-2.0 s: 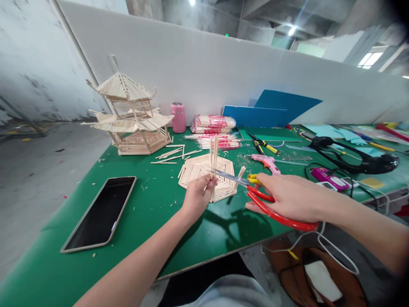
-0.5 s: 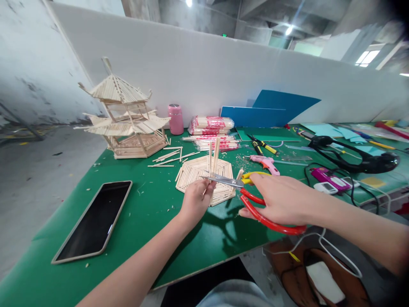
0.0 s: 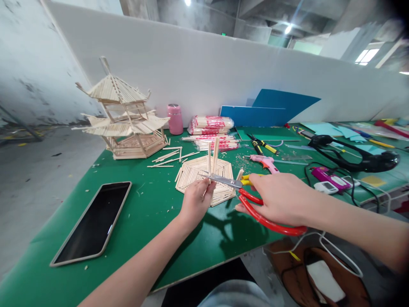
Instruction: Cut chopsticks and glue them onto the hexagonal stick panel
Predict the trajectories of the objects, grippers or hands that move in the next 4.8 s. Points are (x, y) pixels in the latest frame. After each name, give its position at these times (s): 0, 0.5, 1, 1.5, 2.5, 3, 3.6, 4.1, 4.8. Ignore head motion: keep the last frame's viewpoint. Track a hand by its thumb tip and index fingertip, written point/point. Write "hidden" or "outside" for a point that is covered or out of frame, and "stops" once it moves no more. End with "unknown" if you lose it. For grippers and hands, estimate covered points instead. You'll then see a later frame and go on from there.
red and yellow scissors: (247, 190) (248, 190) (247, 189) (241, 188) (240, 186) (241, 186) (239, 186) (241, 187) (238, 185)
left hand: (214, 184)/(214, 191) (214, 185)/(215, 193) (213, 185)/(214, 192) (213, 185)/(211, 196) stops
right hand: (240, 203)/(259, 196) (245, 197)/(259, 192) (243, 199)/(257, 193) (239, 198)/(250, 192) (240, 195)/(248, 189) (244, 193)/(249, 187) (235, 195)/(245, 188) (245, 194)/(247, 187) (239, 193)/(244, 187)

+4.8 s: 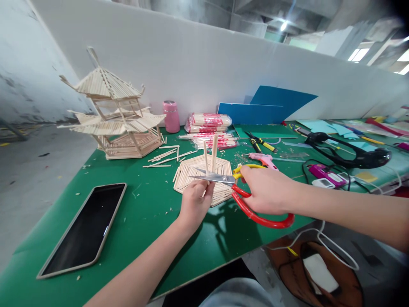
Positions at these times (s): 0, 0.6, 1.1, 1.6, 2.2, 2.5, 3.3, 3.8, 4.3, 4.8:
red and yellow scissors: (240, 185) (242, 186) (242, 189) (240, 188) (243, 191) (242, 191) (275, 194) (262, 187) stops
thin wooden chopstick piece: (206, 157) (209, 157) (208, 157) (207, 156) (210, 162) (208, 162) (203, 166) (206, 167) (205, 167) (205, 164)
left hand: (213, 183)/(210, 196) (214, 184)/(209, 198) (214, 184)/(208, 200) (213, 184)/(210, 196) (213, 187)/(216, 188) (212, 188)/(218, 188) (213, 187)/(214, 188) (214, 185)/(216, 190) (201, 188)/(204, 179) (204, 160)/(208, 161)
right hand: (241, 193)/(245, 187) (243, 196)/(248, 187) (243, 198)/(249, 194) (238, 196)/(247, 193) (235, 204)/(245, 189) (236, 205)/(246, 190) (267, 197)/(268, 195) (239, 151)/(232, 140) (211, 178)/(206, 157) (205, 184)/(199, 186)

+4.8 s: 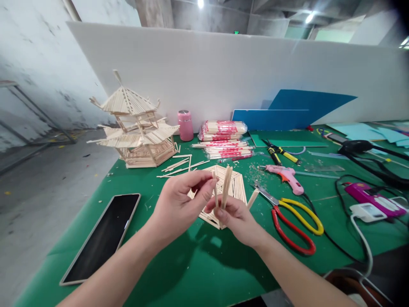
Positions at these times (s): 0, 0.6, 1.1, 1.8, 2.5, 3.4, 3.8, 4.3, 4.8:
thin wooden chopstick piece: (215, 189) (218, 187) (218, 191) (211, 192) (206, 190) (206, 190) (208, 178) (221, 181) (193, 196)
left hand: (214, 187)/(219, 187) (223, 159)/(229, 174) (214, 155)/(221, 172) (200, 155)/(207, 169) (199, 170)/(200, 173) (198, 190)/(203, 195) (214, 174)/(218, 173) (225, 171)/(226, 185) (186, 209)/(186, 204)
right hand: (215, 211)/(208, 210) (218, 205)/(211, 210) (217, 205)/(211, 214) (213, 206)/(210, 216) (215, 206)/(207, 208) (215, 200)/(208, 209) (216, 202)/(207, 208) (216, 200)/(211, 212) (223, 211)/(225, 181)

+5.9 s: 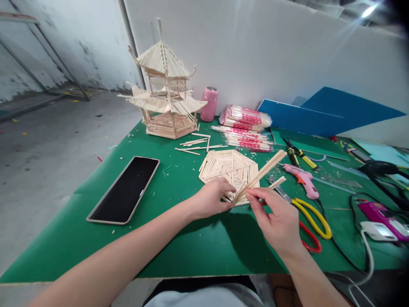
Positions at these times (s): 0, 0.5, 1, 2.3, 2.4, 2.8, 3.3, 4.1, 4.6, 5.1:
red and yellow scissors: (299, 211) (299, 211) (299, 211) (299, 211) (299, 211) (299, 211) (299, 211) (295, 204) (294, 207) (310, 222)
left hand: (234, 205)/(239, 197) (240, 202)/(236, 205) (239, 202)/(238, 205) (241, 194)/(247, 183) (241, 194)/(246, 191) (241, 194)/(243, 198) (242, 191)/(247, 195) (244, 190)/(243, 199) (247, 190)/(248, 192) (248, 185)/(250, 190)
right hand: (252, 200)/(247, 193) (251, 196)/(257, 185) (259, 196)/(263, 184) (255, 193)/(250, 180) (249, 190)/(244, 181) (245, 187)/(239, 185) (246, 185)/(239, 185) (306, 213)/(302, 207) (308, 210)/(303, 207) (324, 248)/(317, 214)

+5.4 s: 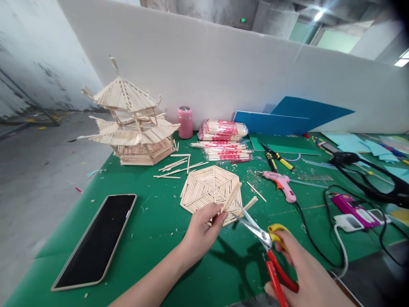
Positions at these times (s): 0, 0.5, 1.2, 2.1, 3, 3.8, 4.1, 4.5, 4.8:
red and yellow scissors: (270, 246) (253, 235) (259, 231) stops
left hand: (226, 214)/(229, 220) (223, 215)/(224, 229) (225, 214)/(224, 231) (225, 215)/(226, 229) (224, 213)/(222, 230) (224, 215)/(226, 228) stops
right hand: (273, 278)/(270, 235) (249, 262)/(254, 229) (262, 258)/(257, 218) (259, 253)/(263, 223) (256, 252)/(261, 223) (262, 240)/(260, 216) (261, 240)/(261, 214) (264, 246)/(262, 219) (265, 247)/(263, 226)

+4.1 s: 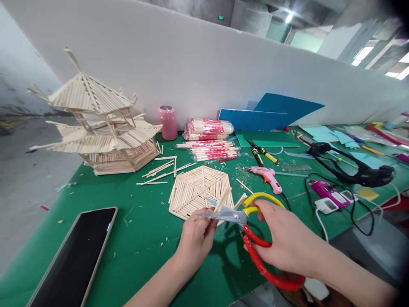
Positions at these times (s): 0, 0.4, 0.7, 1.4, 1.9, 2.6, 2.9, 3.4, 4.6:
right hand: (253, 237)/(252, 211) (257, 243)/(253, 216) (257, 244)/(254, 222) (254, 241)/(253, 220) (261, 239)/(258, 224) (257, 237)/(255, 220) stops

